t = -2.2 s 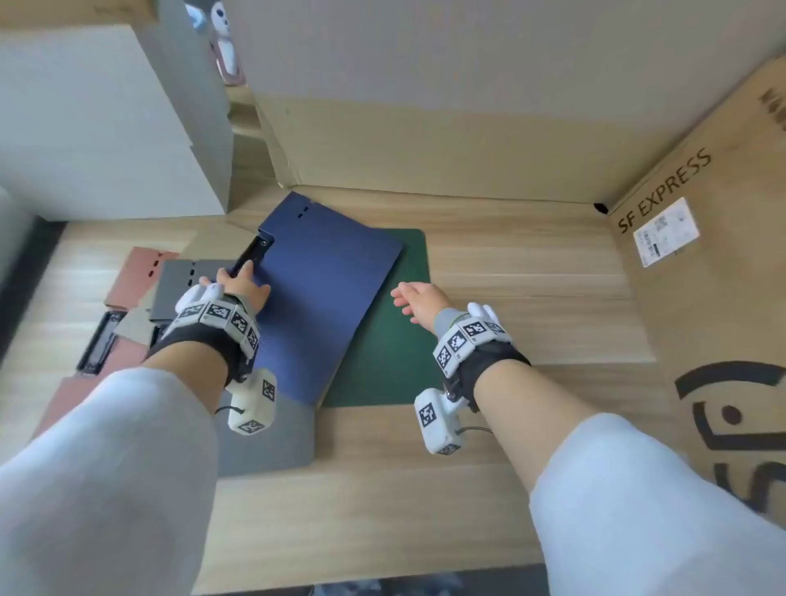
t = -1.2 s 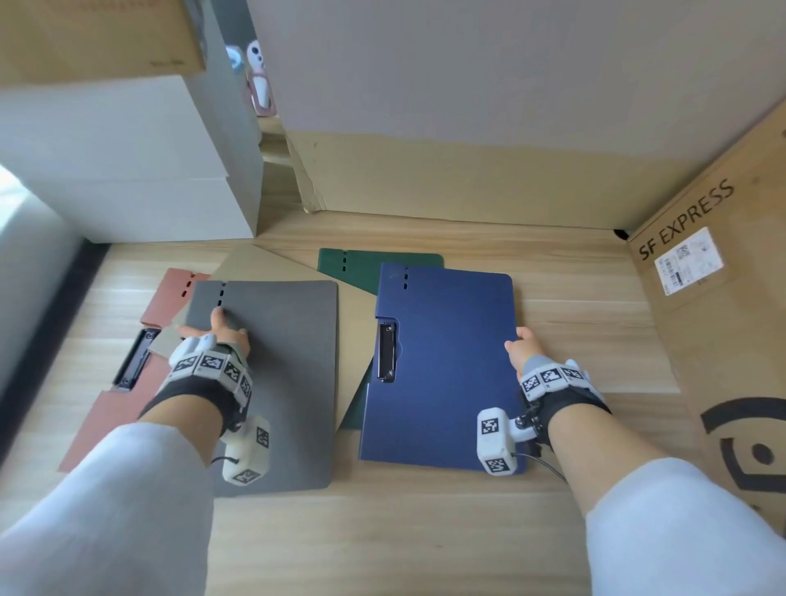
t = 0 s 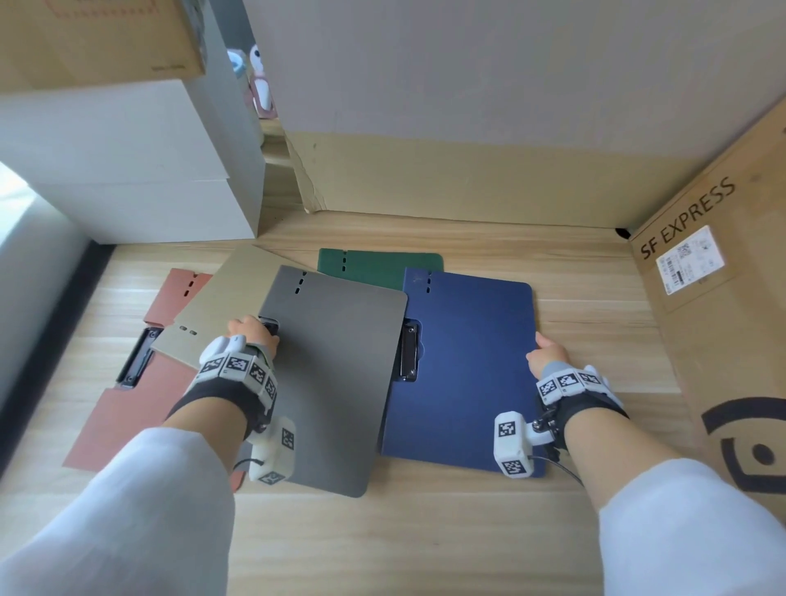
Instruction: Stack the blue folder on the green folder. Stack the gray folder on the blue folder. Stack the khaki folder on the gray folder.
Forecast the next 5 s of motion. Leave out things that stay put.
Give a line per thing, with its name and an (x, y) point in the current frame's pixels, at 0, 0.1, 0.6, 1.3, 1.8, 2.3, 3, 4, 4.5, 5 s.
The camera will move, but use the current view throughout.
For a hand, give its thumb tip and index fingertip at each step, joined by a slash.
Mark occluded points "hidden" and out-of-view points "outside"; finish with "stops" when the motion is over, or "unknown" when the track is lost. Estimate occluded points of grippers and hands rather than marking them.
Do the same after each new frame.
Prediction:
gray folder: (323, 375) (324, 375) (325, 339) (464, 369) (474, 370) (475, 372) (475, 372) (475, 372) (475, 372) hidden
khaki folder: (231, 301) (231, 301) (231, 301) (231, 301) (231, 301) (275, 320) (277, 327) (383, 344) (458, 365) (471, 369)
left hand: (278, 339)/(246, 333) (266, 340)/(246, 332) (263, 315)/(245, 300) (411, 344)/(393, 326) (415, 349)/(399, 328) (371, 342)/(355, 298) (255, 368)/(237, 349) (325, 313)/(308, 297) (406, 342)/(389, 323) (421, 347)/(404, 331)
right hand: (530, 354)/(527, 337) (535, 355)/(532, 338) (542, 359)/(542, 339) (525, 350)/(530, 345) (537, 337)/(536, 333) (528, 336)/(535, 335) (525, 342)/(535, 336) (525, 339)/(530, 344) (530, 346)/(528, 351) (535, 344)/(532, 346)

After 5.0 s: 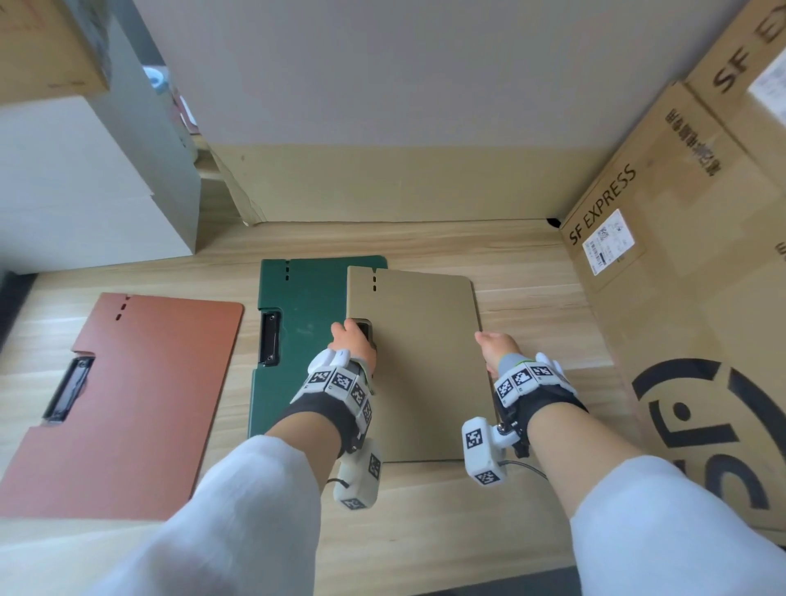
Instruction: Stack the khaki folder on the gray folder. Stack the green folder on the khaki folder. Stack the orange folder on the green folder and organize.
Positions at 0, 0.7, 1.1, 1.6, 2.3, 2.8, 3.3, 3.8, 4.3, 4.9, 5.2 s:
green folder: (309, 332) (309, 332) (292, 331) (249, 324) (395, 359) stops
orange folder: (135, 397) (135, 397) (135, 397) (135, 397) (135, 397) (135, 397) (136, 396) (249, 373) (253, 375) (244, 327) (351, 359)
left hand: (367, 348)/(350, 334) (277, 331)/(254, 329) (251, 330)/(233, 326) (190, 316)/(175, 318) (336, 348)/(320, 339) (341, 348)/(327, 340) (243, 363)/(207, 350) (257, 361)/(244, 334) (189, 362)/(168, 347) (176, 307)/(155, 303) (297, 324)/(278, 310)
right hand: (476, 333)/(476, 336) (472, 339)/(481, 334) (476, 340)/(483, 334) (468, 334)/(476, 342) (456, 337)/(456, 349) (459, 345)/(458, 352) (454, 342)/(466, 338) (455, 345)/(467, 338) (456, 346)/(469, 339) (452, 341)/(467, 339) (454, 338)/(463, 354)

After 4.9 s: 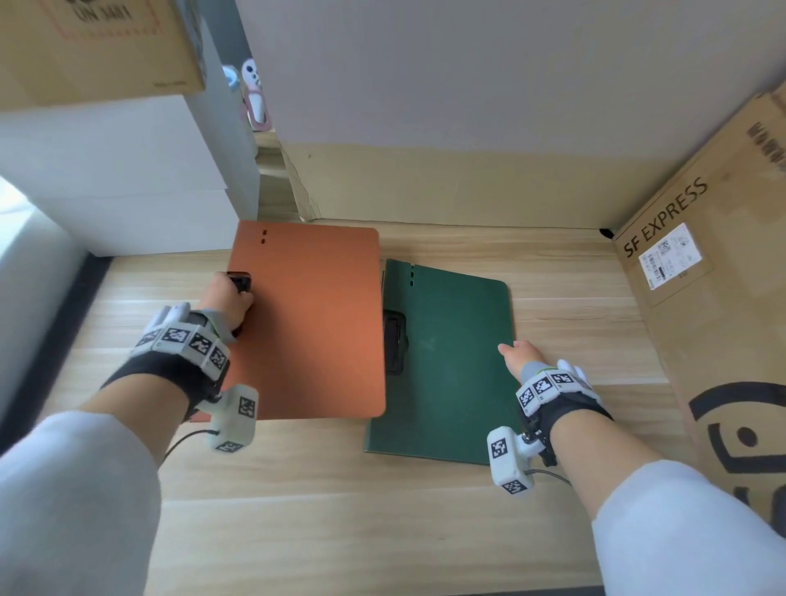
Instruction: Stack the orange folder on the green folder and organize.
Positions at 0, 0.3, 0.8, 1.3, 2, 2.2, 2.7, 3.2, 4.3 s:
orange folder: (305, 320) (407, 357) (453, 364) (456, 363) (440, 345) (434, 301) (402, 268) (420, 261) (593, 282)
left hand: (245, 296)/(226, 290) (354, 320)/(336, 305) (395, 331)/(379, 318) (410, 324)/(380, 338) (405, 342)/(390, 344) (394, 305)/(372, 292) (362, 292)/(331, 282) (374, 286)/(349, 256) (551, 286)/(514, 301)
right hand: (503, 347)/(516, 346) (506, 344)/(512, 361) (507, 345)/(504, 359) (508, 342)/(512, 358) (491, 337)/(495, 328) (491, 303)/(496, 286) (468, 288)/(476, 264) (479, 287)/(487, 277) (626, 291)/(639, 286)

